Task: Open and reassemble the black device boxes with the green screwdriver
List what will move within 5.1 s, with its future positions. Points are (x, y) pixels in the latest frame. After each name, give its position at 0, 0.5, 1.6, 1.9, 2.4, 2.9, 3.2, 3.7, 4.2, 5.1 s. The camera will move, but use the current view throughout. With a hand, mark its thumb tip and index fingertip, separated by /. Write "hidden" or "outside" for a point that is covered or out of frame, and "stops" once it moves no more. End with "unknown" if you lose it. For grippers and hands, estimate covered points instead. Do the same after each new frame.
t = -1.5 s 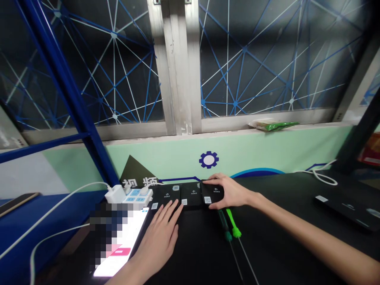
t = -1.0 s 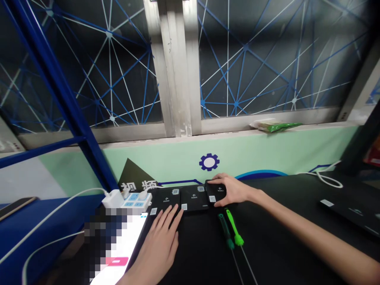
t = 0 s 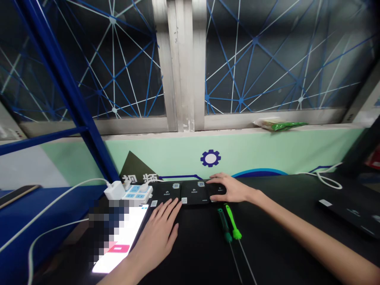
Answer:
black device box: (166, 194) (166, 194) (168, 223) (171, 229) (181, 232) (188, 234) (190, 235) (193, 233) (196, 230) (195, 218)
left hand: (177, 223)/(184, 202) (176, 224)/(181, 203) (172, 214)/(175, 208) (176, 225)/(182, 214) (182, 232)/(188, 213) (186, 230)/(191, 215) (185, 228)/(193, 213) (184, 221)/(187, 207) (172, 211)/(181, 202) (167, 204)/(181, 201)
right hand: (212, 201)/(206, 183) (198, 220)/(195, 198) (199, 219)/(196, 196) (199, 218)/(195, 196) (201, 217)/(196, 196) (203, 215)/(196, 196) (206, 211)/(196, 197) (201, 254)/(195, 212) (204, 254)/(199, 209) (200, 220)/(202, 214)

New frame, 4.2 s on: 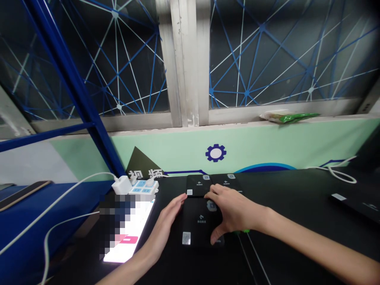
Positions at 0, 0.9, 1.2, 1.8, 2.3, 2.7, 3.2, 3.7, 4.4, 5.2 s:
black device box: (202, 222) (201, 210) (199, 214) (199, 229) (198, 232) (197, 234) (197, 233) (197, 233) (200, 233) (203, 230)
bright green and black screwdriver: (246, 231) (246, 231) (246, 231) (246, 231) (246, 231) (246, 231) (244, 229) (247, 223) (226, 184) (214, 192)
left hand: (179, 203)/(187, 195) (173, 196)/(187, 194) (177, 200)/(189, 196) (174, 199)/(188, 196) (175, 199)/(188, 196) (185, 209)/(188, 206) (190, 221)/(194, 214) (191, 220)/(195, 214) (201, 249)/(201, 211) (203, 250)/(199, 207)
right hand: (212, 245)/(205, 202) (207, 211)/(209, 206) (207, 227)/(204, 220) (211, 264)/(201, 247) (210, 265)/(203, 248) (239, 207)/(247, 213) (243, 216)/(255, 223) (242, 213)/(255, 224) (227, 179)/(228, 180) (209, 204)/(213, 202)

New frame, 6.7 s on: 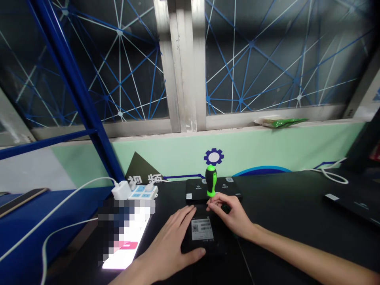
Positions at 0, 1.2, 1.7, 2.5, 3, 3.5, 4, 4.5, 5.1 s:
bright green and black screwdriver: (211, 192) (211, 192) (212, 192) (211, 191) (210, 190) (213, 190) (214, 192) (212, 190) (221, 186)
right hand: (210, 205)/(210, 208) (209, 204)/(209, 208) (208, 205)/(210, 205) (208, 205)/(210, 206) (210, 204)/(209, 205) (209, 205)/(211, 204) (208, 204)/(210, 205) (206, 203)/(208, 203) (217, 195)/(211, 196)

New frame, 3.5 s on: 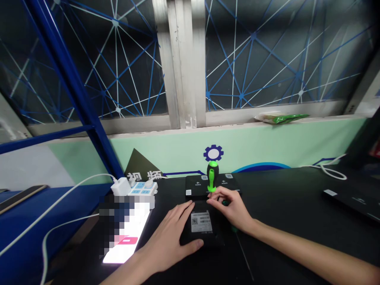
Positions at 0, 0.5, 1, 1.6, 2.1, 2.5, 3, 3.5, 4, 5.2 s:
bright green and black screwdriver: (212, 187) (213, 188) (211, 187) (220, 182) (237, 202) (237, 203) (233, 200) (228, 202) stops
right hand: (208, 201)/(210, 201) (207, 201)/(209, 201) (205, 199)/(207, 200) (215, 191)/(210, 192) (217, 195)/(216, 205) (220, 194)/(219, 209) (216, 193)/(224, 208) (219, 194)/(219, 206) (217, 195)/(218, 209) (221, 191)/(220, 204)

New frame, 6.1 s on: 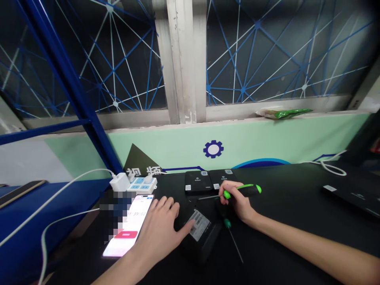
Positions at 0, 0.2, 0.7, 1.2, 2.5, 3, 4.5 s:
bright green and black screwdriver: (229, 193) (229, 193) (230, 194) (233, 188) (207, 177) (208, 186) (208, 182)
left hand: (193, 218)/(178, 221) (190, 217)/(173, 233) (190, 219)/(185, 204) stops
right hand: (224, 184)/(221, 198) (223, 184)/(222, 198) (224, 185)/(223, 198) (227, 182)/(227, 195) (197, 183)/(205, 188) (200, 196)/(206, 195) (207, 192)/(201, 197)

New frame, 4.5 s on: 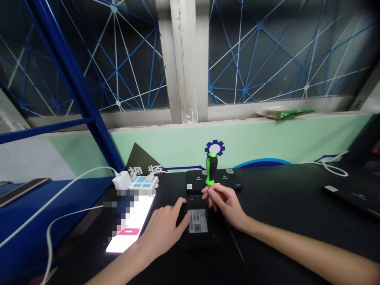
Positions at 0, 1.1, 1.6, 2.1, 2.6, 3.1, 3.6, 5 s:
black device box: (198, 223) (199, 223) (198, 223) (199, 223) (199, 224) (199, 224) (198, 223) (197, 234)
bright green and black screwdriver: (210, 180) (209, 184) (209, 181) (210, 181) (216, 180) (225, 194) (231, 204) (236, 193)
left hand: (189, 211)/(186, 203) (189, 211)/(186, 204) (189, 211)/(186, 203) (189, 211)/(186, 203) (189, 211)/(186, 203) (190, 212)/(186, 204) (189, 211)/(188, 199) (191, 217)/(192, 207)
right hand: (209, 190)/(203, 195) (204, 197)/(207, 198) (207, 193)/(203, 196) (206, 194)/(207, 195) (212, 191)/(206, 193) (210, 192)/(206, 200) (213, 193)/(209, 214) (219, 182)/(220, 189)

